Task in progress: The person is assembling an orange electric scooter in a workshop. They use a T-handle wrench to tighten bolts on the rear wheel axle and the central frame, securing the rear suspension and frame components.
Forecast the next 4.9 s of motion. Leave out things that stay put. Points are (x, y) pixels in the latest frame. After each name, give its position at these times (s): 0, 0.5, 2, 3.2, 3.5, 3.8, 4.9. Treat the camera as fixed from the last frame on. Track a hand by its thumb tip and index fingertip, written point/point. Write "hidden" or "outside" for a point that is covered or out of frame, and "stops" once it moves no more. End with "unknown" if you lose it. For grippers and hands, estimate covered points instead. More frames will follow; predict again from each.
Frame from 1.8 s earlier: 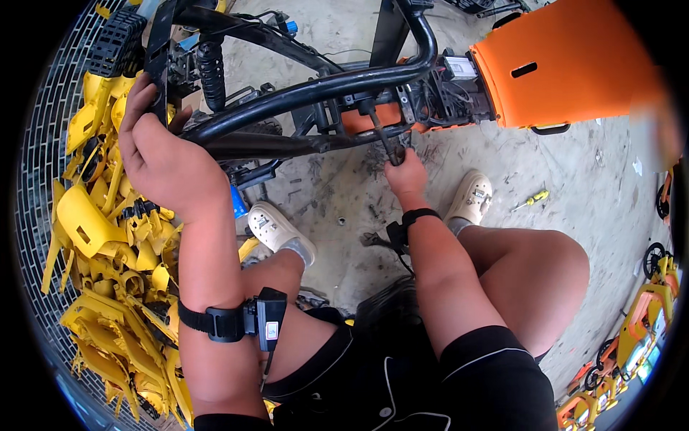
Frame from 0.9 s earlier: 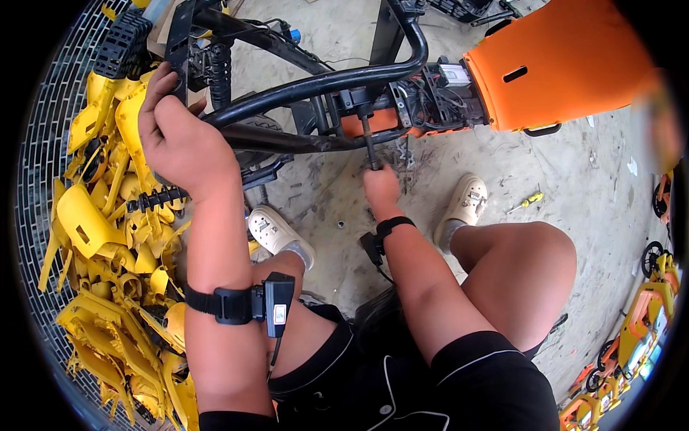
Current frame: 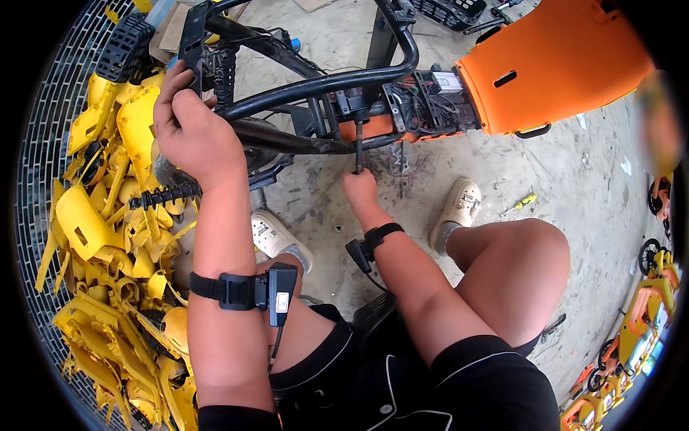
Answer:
dark metal T-handle wrench: (358, 148) (369, 151) (378, 148) (378, 148) (374, 147) (359, 149) (379, 145)
orange scooter with black frame: (395, 112) (397, 106) (392, 108) (395, 107) (399, 109) (389, 111) (379, 112)
right hand: (350, 174)/(354, 176) (372, 174)/(383, 172) (383, 171)/(392, 170) (381, 172)/(392, 172) (372, 175)/(378, 176) (350, 175)/(353, 176) (380, 170)/(388, 175)

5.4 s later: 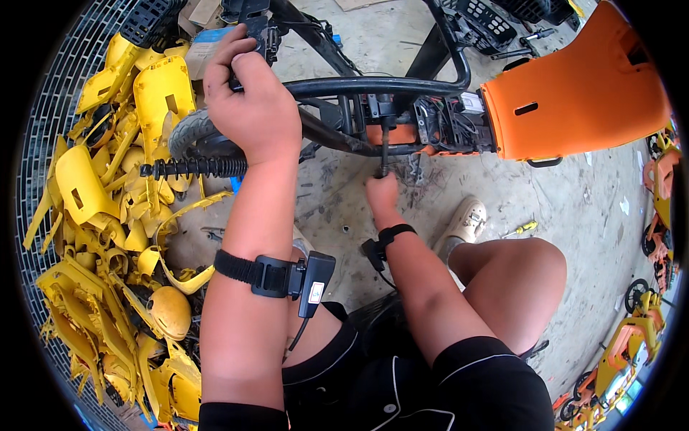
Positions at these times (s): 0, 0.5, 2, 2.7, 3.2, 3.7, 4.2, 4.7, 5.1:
orange scooter with black frame: (421, 123) (424, 119) (429, 122) (424, 121) (422, 123) (425, 122) (432, 121) stops
right hand: (374, 177)/(382, 177) (397, 178)/(404, 177) (380, 176)/(389, 179) (388, 178)/(396, 178) (392, 176)/(403, 177) (371, 176)/(378, 176) (392, 178)/(401, 176) (374, 179)/(386, 178) (372, 177)/(378, 180)

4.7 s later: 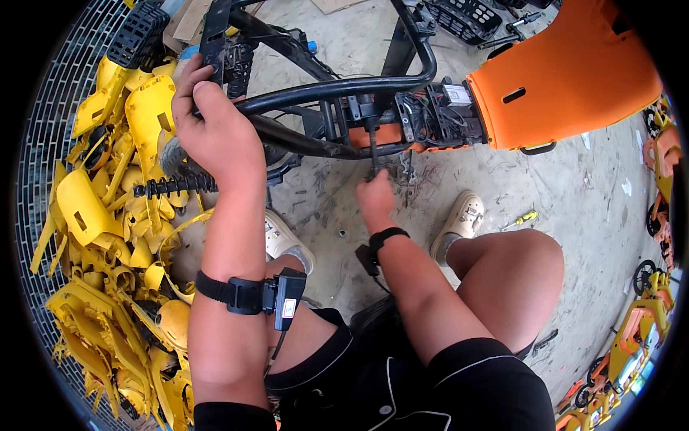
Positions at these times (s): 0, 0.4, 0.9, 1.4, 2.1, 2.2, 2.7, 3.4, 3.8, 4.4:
left hand: (202, 81)/(210, 66) (200, 85)/(208, 70) (197, 96)/(203, 77) (201, 91)/(205, 75) (197, 92)/(202, 76) (199, 90)/(203, 75) (201, 82)/(207, 69) stops
right hand: (364, 180)/(377, 179) (362, 179)/(369, 181) (385, 179)/(393, 178) (356, 183)/(356, 186) (381, 179)/(388, 177) (384, 176)/(393, 175) (358, 171)/(364, 178) (383, 174)/(393, 173) (360, 174)/(366, 180) (376, 179)/(383, 179)

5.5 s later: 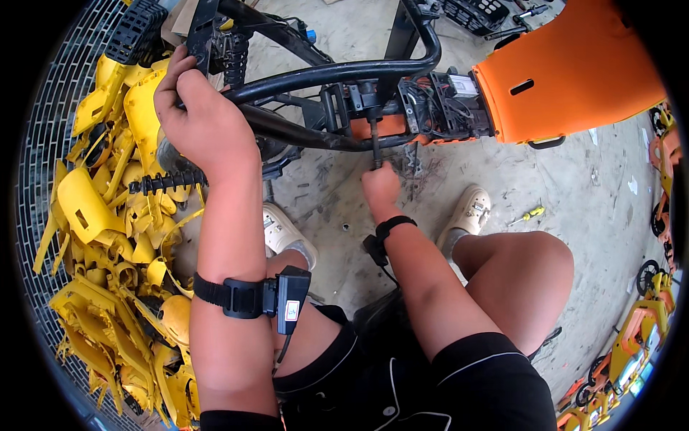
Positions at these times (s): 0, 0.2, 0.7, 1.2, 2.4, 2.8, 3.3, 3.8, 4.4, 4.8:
right hand: (373, 171)/(380, 170) (388, 170)/(395, 167) (372, 165)/(380, 168) (376, 171)/(383, 166) (378, 168)/(389, 165) (396, 164)/(402, 161) (359, 164)/(372, 164) (376, 161)/(385, 163) (378, 161)/(390, 164) (362, 163)/(371, 165)

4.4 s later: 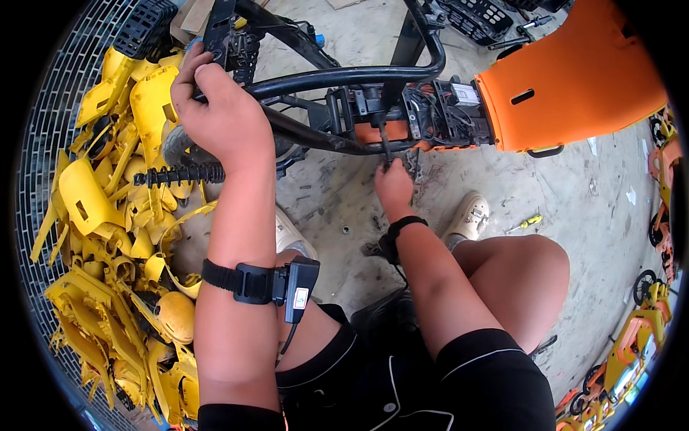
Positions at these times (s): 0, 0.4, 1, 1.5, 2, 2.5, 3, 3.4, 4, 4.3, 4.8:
dark metal T-handle wrench: (385, 145) (376, 146) (385, 146) (372, 145) (376, 145) (384, 146) (372, 145) (376, 146) (374, 146) (369, 147) (383, 146)
orange scooter with black frame: (413, 117) (413, 119) (424, 116) (425, 117) (428, 115) (432, 113) (431, 115) stops
right hand: (380, 166)/(391, 169) (363, 167)/(372, 170) (389, 166)/(397, 167) (365, 167)/(370, 173) (376, 168)/(383, 168) (389, 166)/(396, 165) (365, 166)/(368, 167) (378, 167)/(379, 167) (367, 164)/(373, 164) (355, 167)/(358, 169) (387, 166)/(388, 168)

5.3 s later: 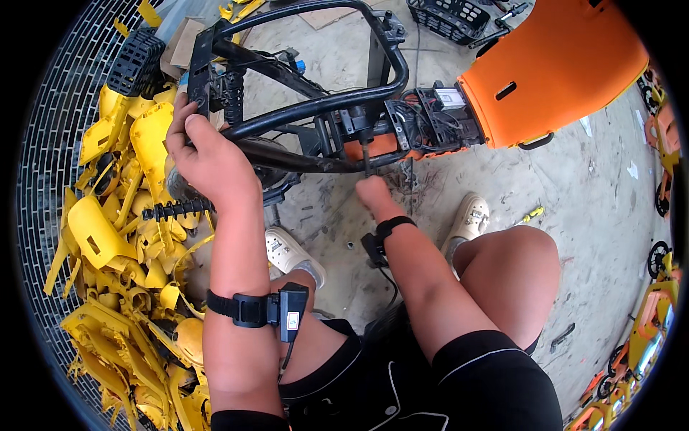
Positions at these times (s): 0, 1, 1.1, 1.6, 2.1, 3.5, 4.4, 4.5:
dark metal T-handle wrench: (367, 161) (375, 159) (376, 160) (363, 161) (366, 162) (363, 165) (407, 169) (401, 173)
orange scooter with black frame: (398, 128) (399, 129) (399, 129) (390, 132) (401, 126) (396, 129) (279, 173) (274, 175)
left hand: (193, 115)/(195, 102) (191, 119)/(193, 105) (190, 120)/(191, 107) (191, 117)/(192, 104) (185, 119)/(190, 107) (188, 117)/(191, 104) (197, 100)/(194, 94) (188, 102)/(192, 96)
right hand: (362, 186)/(360, 191) (382, 177)/(389, 177) (380, 177)/(389, 177) (355, 179)/(353, 185) (367, 185)/(372, 184) (355, 198)/(369, 187) (396, 180)/(403, 170) (394, 182)/(403, 173)

